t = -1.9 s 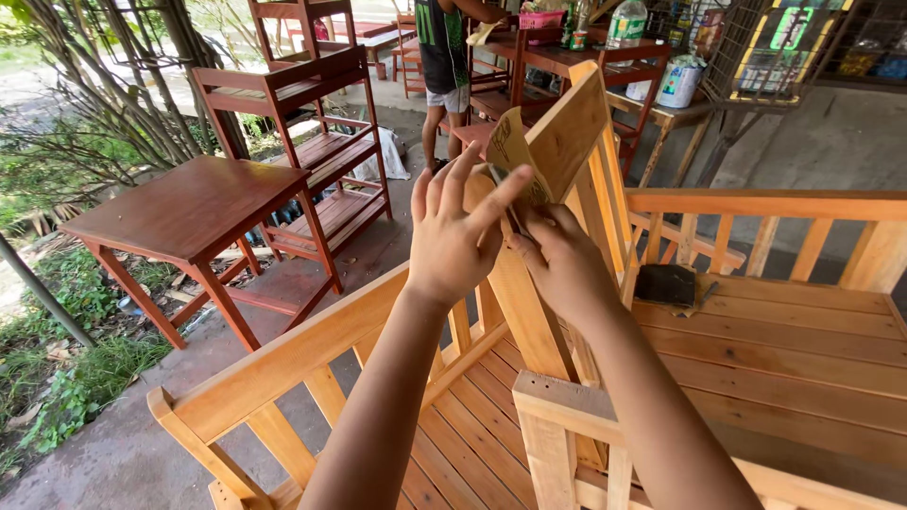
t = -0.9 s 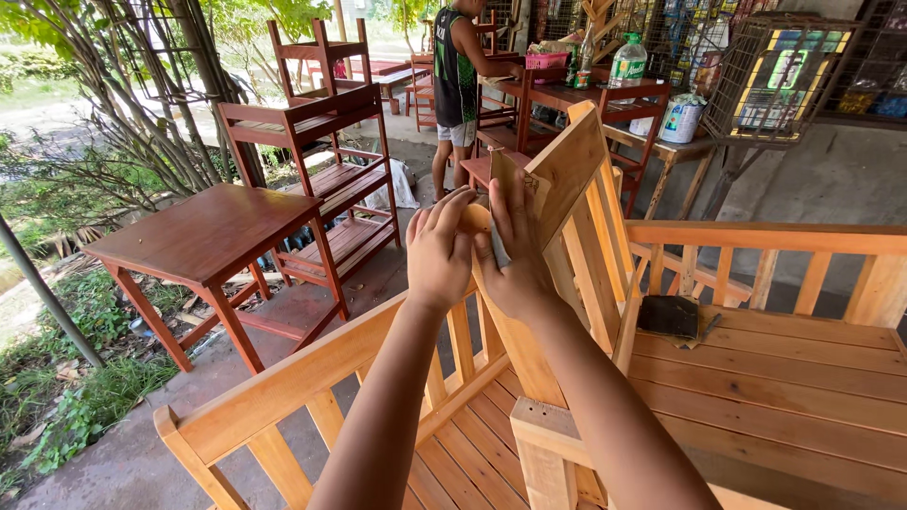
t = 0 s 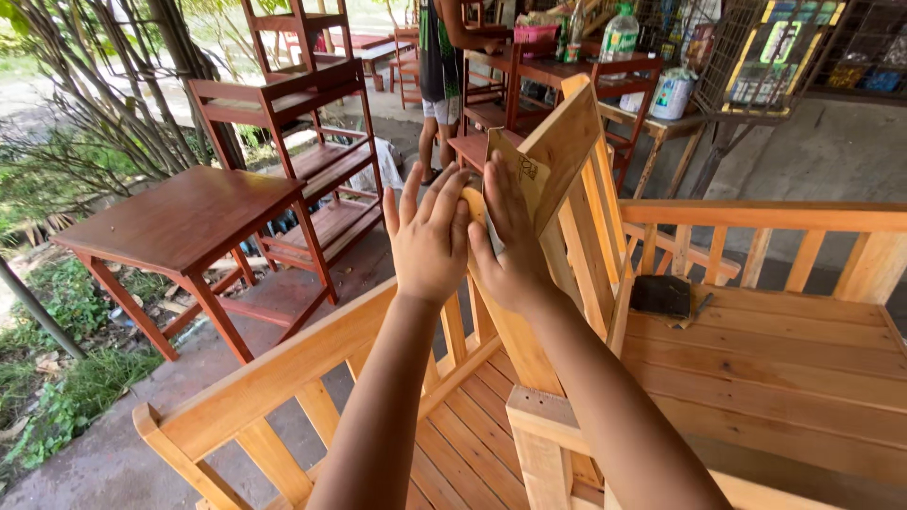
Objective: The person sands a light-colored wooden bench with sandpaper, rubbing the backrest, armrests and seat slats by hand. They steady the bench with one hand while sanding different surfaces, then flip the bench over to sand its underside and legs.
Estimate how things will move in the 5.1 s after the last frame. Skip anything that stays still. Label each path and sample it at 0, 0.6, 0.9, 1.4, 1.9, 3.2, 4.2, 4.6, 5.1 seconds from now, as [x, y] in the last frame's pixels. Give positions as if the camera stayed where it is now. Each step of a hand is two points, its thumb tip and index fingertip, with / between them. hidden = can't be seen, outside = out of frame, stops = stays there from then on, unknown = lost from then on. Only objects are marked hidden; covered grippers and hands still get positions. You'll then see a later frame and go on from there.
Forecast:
tan sandpaper sheet: [516, 181] [536, 270] [525, 204] [533, 241] [530, 258] [544, 254] [544, 232] [549, 225] [550, 210]
left hand: [461, 204]/[461, 172] [468, 201]/[463, 170] [467, 202]/[464, 173] [471, 203]/[470, 176] [469, 205]/[465, 175] [479, 198]/[479, 171] [484, 206]/[481, 173] stops
right hand: [480, 242]/[497, 188] [497, 292]/[514, 238] [492, 243]/[510, 192] [489, 265]/[510, 209] [493, 292]/[511, 240] [509, 300]/[528, 247] [514, 248]/[531, 195] [520, 237]/[527, 188] [511, 223]/[527, 170]

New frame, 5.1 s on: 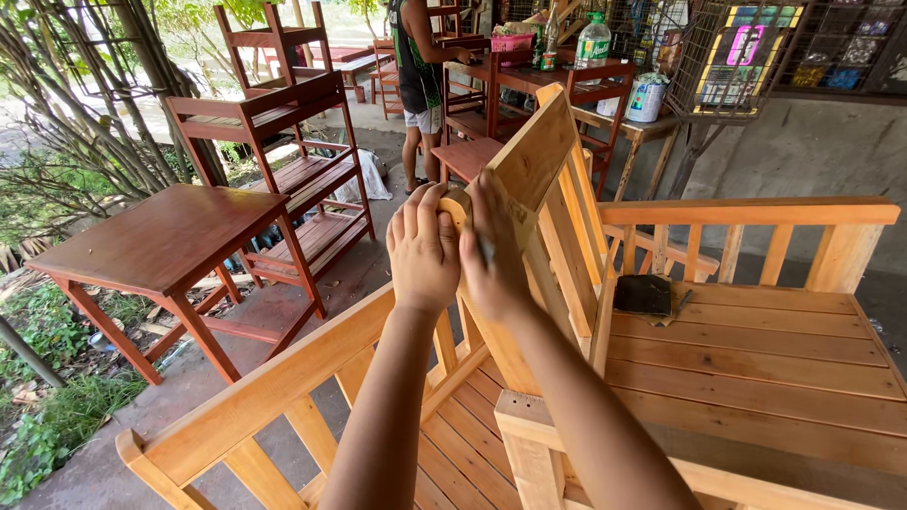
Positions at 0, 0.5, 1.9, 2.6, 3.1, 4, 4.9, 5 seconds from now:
tan sandpaper sheet: [505, 220] [518, 199] [515, 240] [525, 243] [507, 242] [517, 256] [520, 260] [516, 239]
right hand: [469, 234]/[482, 183] [489, 211]/[497, 167] [484, 249]/[496, 200] [494, 264]/[507, 219] [480, 270]/[490, 222] [478, 282]/[491, 228] [489, 297]/[501, 244] [486, 264]/[499, 216]

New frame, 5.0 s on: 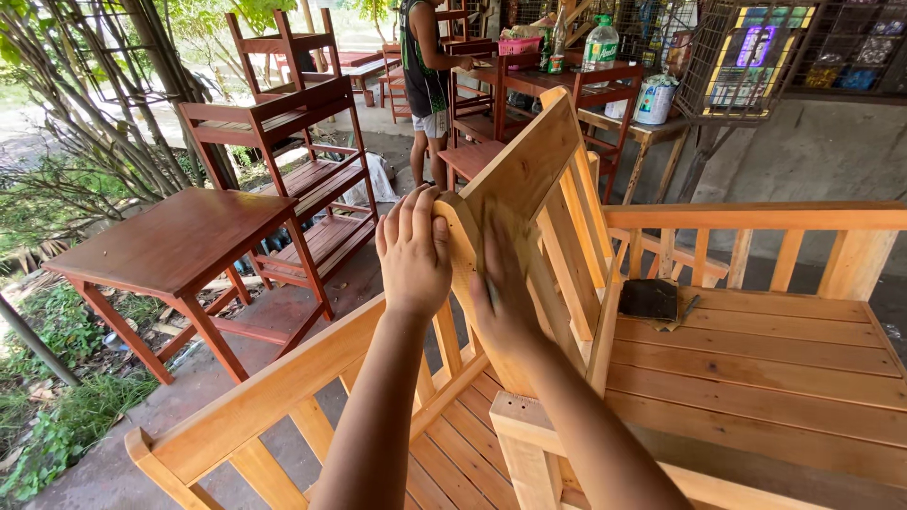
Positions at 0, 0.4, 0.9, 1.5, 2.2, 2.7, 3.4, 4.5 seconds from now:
tan sandpaper sheet: [506, 248] [507, 260] [505, 242] [510, 198] [498, 187] [494, 186] [511, 271] [510, 342]
left hand: [440, 219]/[432, 187] [440, 217]/[431, 187] [445, 218]/[436, 187] [438, 219]/[429, 189] [440, 220]/[433, 188] [438, 218]/[429, 185] [440, 223]/[430, 191] [418, 332]/[410, 284]
right hand: [476, 273]/[490, 225] [474, 286]/[486, 235] [478, 247]/[490, 202] [480, 204]/[491, 169] [468, 198]/[478, 157] [457, 190]/[467, 146] [479, 302]/[497, 254] [482, 353]/[501, 315]

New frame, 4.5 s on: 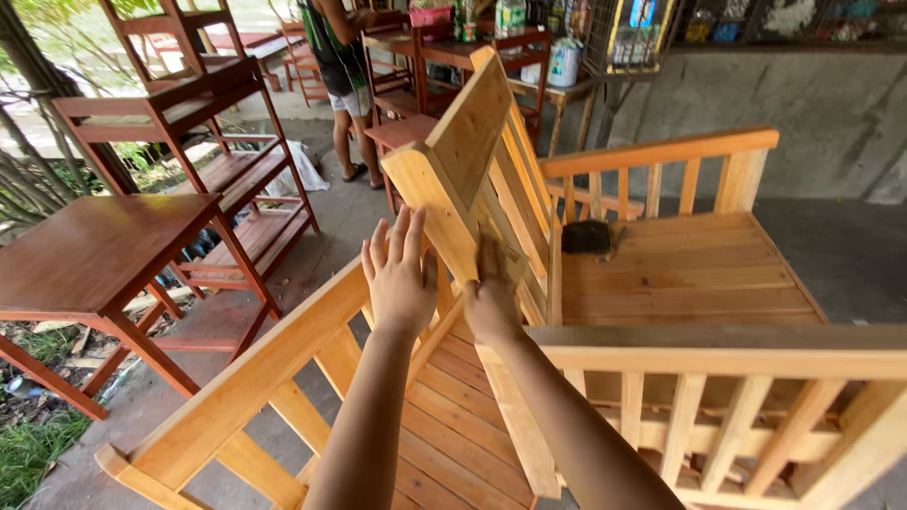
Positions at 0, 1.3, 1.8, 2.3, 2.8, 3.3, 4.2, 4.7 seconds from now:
tan sandpaper sheet: [499, 258] [513, 218] [514, 257] [512, 262] [500, 259] [504, 272] [512, 278] [509, 287]
left hand: [428, 252]/[417, 211] [493, 226]/[473, 188] [469, 229]/[452, 192] [464, 234]/[447, 194] [467, 242]/[450, 200] [469, 264]/[460, 219] [463, 276]/[456, 229] [454, 280]/[454, 232]
right hand: [477, 271]/[487, 237] [511, 219]/[494, 221] [498, 251]/[485, 248] [505, 272]/[487, 262] [506, 294]/[498, 270] [494, 288]/[501, 254] [482, 296]/[506, 259] [481, 302]/[504, 255]

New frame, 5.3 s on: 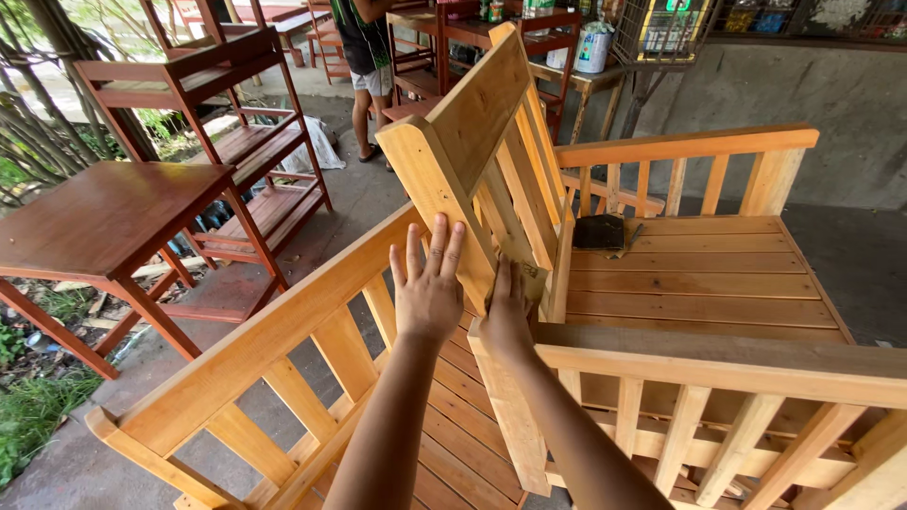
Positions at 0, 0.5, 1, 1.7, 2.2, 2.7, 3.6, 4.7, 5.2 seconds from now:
tan sandpaper sheet: [517, 283] [491, 245] [508, 251] [510, 278] [504, 261] [497, 242] [497, 231] [441, 233] [441, 246]
left hand: [451, 281]/[458, 223] [450, 286]/[459, 227] [423, 284]/[419, 217] [411, 283]/[401, 215] [424, 278]/[415, 211] [410, 284]/[397, 219] [396, 276]/[378, 211] [307, 289]/[302, 225] [346, 224]/[345, 177]
right hand: [492, 302]/[510, 254] [471, 261]/[479, 221] [473, 262]/[493, 220] [467, 261]/[495, 223] [474, 279]/[481, 237] [464, 264]/[485, 222] [455, 247]/[478, 202] [391, 238]/[433, 212] [397, 258]/[435, 244]

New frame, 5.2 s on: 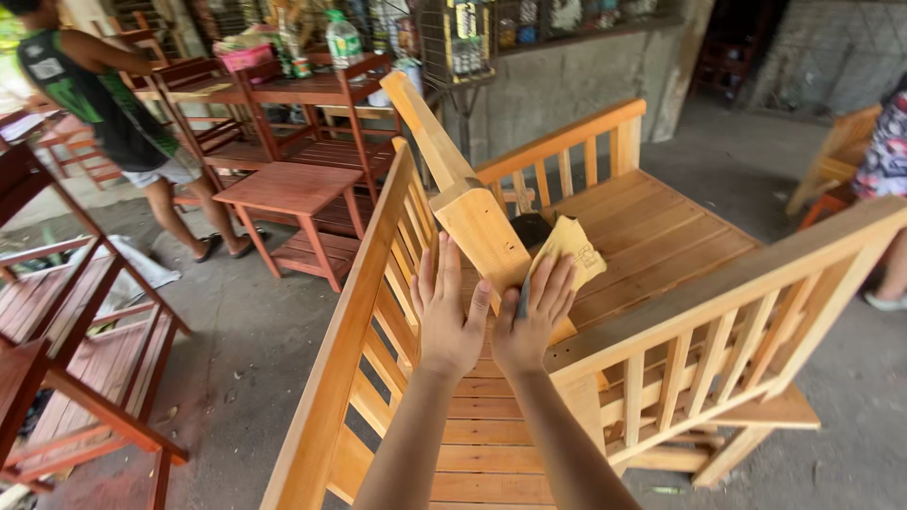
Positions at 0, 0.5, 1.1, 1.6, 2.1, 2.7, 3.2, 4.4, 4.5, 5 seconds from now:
tan sandpaper sheet: [561, 262] [527, 289] [516, 273] [511, 244] [508, 182] [521, 199] [516, 222] [517, 210] [496, 158] [511, 198]
left hand: [484, 282]/[447, 237] [431, 291]/[413, 242] [405, 295]/[377, 243] [394, 298]/[362, 246] [429, 297]/[387, 250] [441, 293]/[403, 247] [445, 281]/[405, 238] [439, 283]/[404, 238] [443, 284]/[408, 239] [456, 274]/[420, 228]
right hand: [514, 296]/[551, 264] [477, 303]/[510, 272] [463, 290]/[504, 257] [463, 277]/[471, 245] [470, 244]/[470, 202] [486, 258]/[486, 218] [500, 275]/[494, 236] [495, 265]/[468, 226] [468, 235]/[455, 190] [483, 248]/[474, 208]

